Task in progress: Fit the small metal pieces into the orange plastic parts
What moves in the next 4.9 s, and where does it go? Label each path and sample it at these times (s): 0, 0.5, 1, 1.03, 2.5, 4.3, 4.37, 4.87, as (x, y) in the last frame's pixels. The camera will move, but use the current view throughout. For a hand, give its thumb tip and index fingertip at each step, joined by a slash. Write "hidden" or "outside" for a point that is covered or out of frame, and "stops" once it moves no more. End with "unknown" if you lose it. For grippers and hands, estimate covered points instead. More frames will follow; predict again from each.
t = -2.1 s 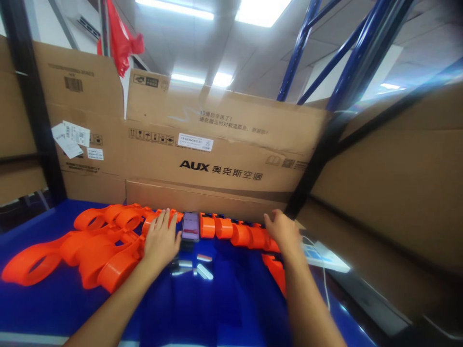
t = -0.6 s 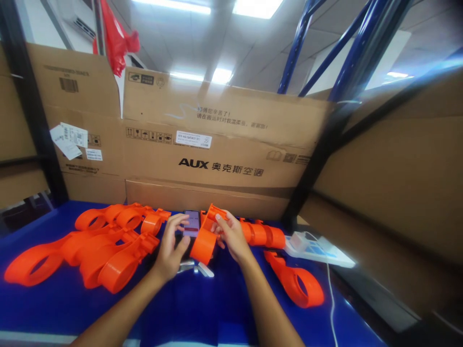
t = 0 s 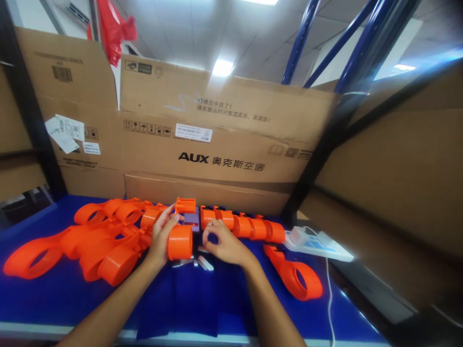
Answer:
orange plastic tape dispenser: (181, 234) (180, 237) (183, 239) (183, 238) (186, 251) (188, 248) (188, 248) (192, 253)
small metal blade: hidden hidden (201, 253) (201, 253) (214, 214) (206, 212) (206, 213) (196, 216)
left hand: (179, 215)/(176, 204) (179, 216)/(177, 207) (180, 218)/(178, 205) (180, 218)/(178, 205) (187, 220)/(188, 213) (186, 218)/(188, 213) (186, 218)/(188, 213) (191, 222)/(192, 217)
right hand: (201, 242)/(205, 242) (201, 263)/(204, 259) (199, 249)/(200, 251) (199, 248)/(201, 251) (212, 216)/(213, 209) (217, 216)/(213, 211) (217, 216)/(213, 211) (207, 222)/(202, 219)

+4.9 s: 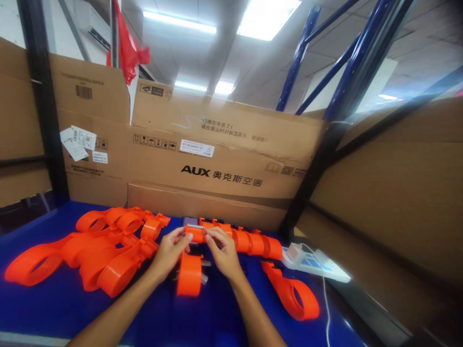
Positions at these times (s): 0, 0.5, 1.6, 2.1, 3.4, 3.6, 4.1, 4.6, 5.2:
orange plastic tape dispenser: (191, 265) (178, 257) (194, 272) (188, 274) stops
blue plastic side cap: hidden hidden hidden hidden (215, 239) (214, 237) (206, 235) (202, 238) (201, 236)
left hand: (192, 234)/(192, 228) (180, 227)/(178, 236) (196, 245)/(196, 232) (195, 240)/(194, 234) stops
right hand: (206, 235)/(202, 231) (197, 264)/(191, 258) (207, 239)/(203, 231) (213, 233)/(208, 225) (213, 240)/(214, 238) (214, 235)/(215, 234) (207, 239)/(208, 235) (203, 242)/(204, 240) (201, 243)/(205, 246)

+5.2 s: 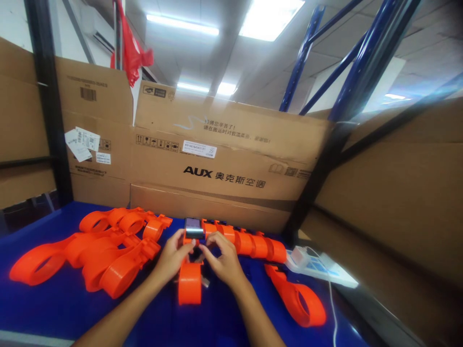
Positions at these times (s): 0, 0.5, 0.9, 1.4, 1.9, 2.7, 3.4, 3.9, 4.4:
orange plastic tape dispenser: (190, 275) (189, 277) (187, 286) (187, 289) (179, 264) (184, 274) (189, 266) (204, 253) (205, 253)
blue plastic side cap: (203, 238) hidden hidden hidden (175, 227) (187, 234) (184, 230) hidden hidden
left hand: (195, 240)/(195, 235) (197, 242)/(198, 237) (201, 248)/(202, 229) (200, 246)/(200, 229) (176, 224)/(183, 217) (186, 231)/(194, 224) (183, 227)/(193, 225) (195, 240)/(192, 224) (195, 243)/(193, 223)
right hand: (203, 245)/(207, 249) (204, 249)/(210, 251) (213, 237)/(206, 227) (202, 240)/(207, 238) (195, 260)/(194, 250) (216, 239)/(215, 239) (207, 239)/(202, 223) (208, 242)/(207, 226) (207, 244)/(205, 228)

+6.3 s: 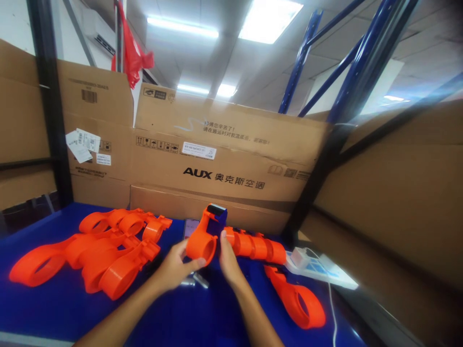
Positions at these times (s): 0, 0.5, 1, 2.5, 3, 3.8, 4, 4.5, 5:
orange plastic tape dispenser: (204, 239) (181, 220) (180, 224) stops
orange plastic tape dispenser: (125, 272) (125, 272) (125, 272) (131, 271) (196, 261) (184, 252) (185, 255) (188, 260) (192, 261)
small metal blade: hidden (200, 260) (200, 260) (200, 260) (200, 260) (200, 260) (200, 260) (207, 247) (215, 232)
black plastic cover: (216, 210) (187, 203) (181, 208) hidden hidden hidden hidden hidden hidden
left hand: (204, 257)/(205, 240) (186, 230)/(182, 227) (182, 230)/(181, 232) (145, 239)/(148, 233) (197, 230)/(201, 223) (190, 225)/(191, 223) (190, 226)/(191, 224) (194, 230)/(194, 224) (194, 230)/(193, 226)

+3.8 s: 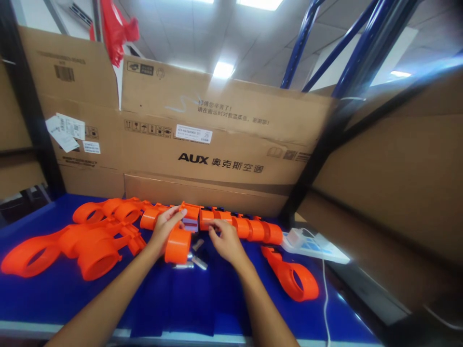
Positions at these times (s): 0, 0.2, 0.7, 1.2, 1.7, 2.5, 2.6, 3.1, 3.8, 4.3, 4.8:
orange plastic tape dispenser: (180, 238) (181, 240) (185, 245) (188, 246) (188, 247) (189, 247) (189, 247) (188, 248) (182, 248) (187, 250) (188, 247)
small metal blade: (198, 245) (198, 245) (204, 232) (212, 217) (212, 214) (210, 217) (210, 217) (212, 216) (210, 219) (208, 219) (206, 215)
left hand: (187, 211)/(188, 209) (187, 212)/(188, 210) (191, 215)/(191, 210) (191, 216)/(191, 212) (192, 216)/(192, 216) (192, 217)/(193, 217) (192, 218)/(193, 217) (193, 219)/(193, 212) (193, 219)/(196, 213) (194, 221)/(199, 216) (192, 218)/(192, 211)
right hand: (210, 225)/(204, 224) (208, 239)/(200, 240) (208, 241)/(205, 244) (218, 216)/(218, 209) (218, 216)/(219, 211) (214, 218)/(217, 215) (213, 218)/(216, 216) (216, 217)/(216, 213) (215, 220)/(214, 216) (212, 221)/(212, 217) (214, 219)/(213, 213)

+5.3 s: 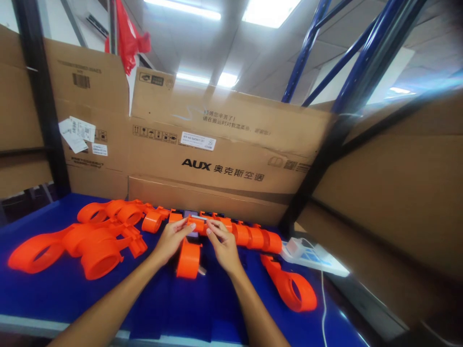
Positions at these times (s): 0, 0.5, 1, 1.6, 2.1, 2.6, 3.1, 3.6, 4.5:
orange plastic tape dispenser: (190, 253) (181, 244) (179, 239) (182, 242) (189, 253) (195, 260) (191, 260) stops
small metal blade: (198, 219) (189, 212) (185, 208) (188, 210) hidden hidden hidden hidden hidden
black plastic cover: hidden hidden hidden hidden (208, 222) (201, 225) (196, 224) stops
left hand: (196, 225)/(198, 219) (188, 217)/(190, 216) (183, 212)/(184, 213) (185, 214)/(187, 213) (193, 222)/(194, 219) (199, 233)/(197, 221) (198, 230)/(195, 221) (197, 227)/(193, 220) (197, 226)/(193, 220)
right hand: (207, 229)/(204, 221) (200, 235)/(196, 230) (185, 264)/(182, 260) (190, 257)/(186, 252) (215, 226)/(215, 225) (209, 230)/(207, 223) (206, 231)/(203, 220) (207, 255)/(204, 251) (211, 227)/(210, 219)

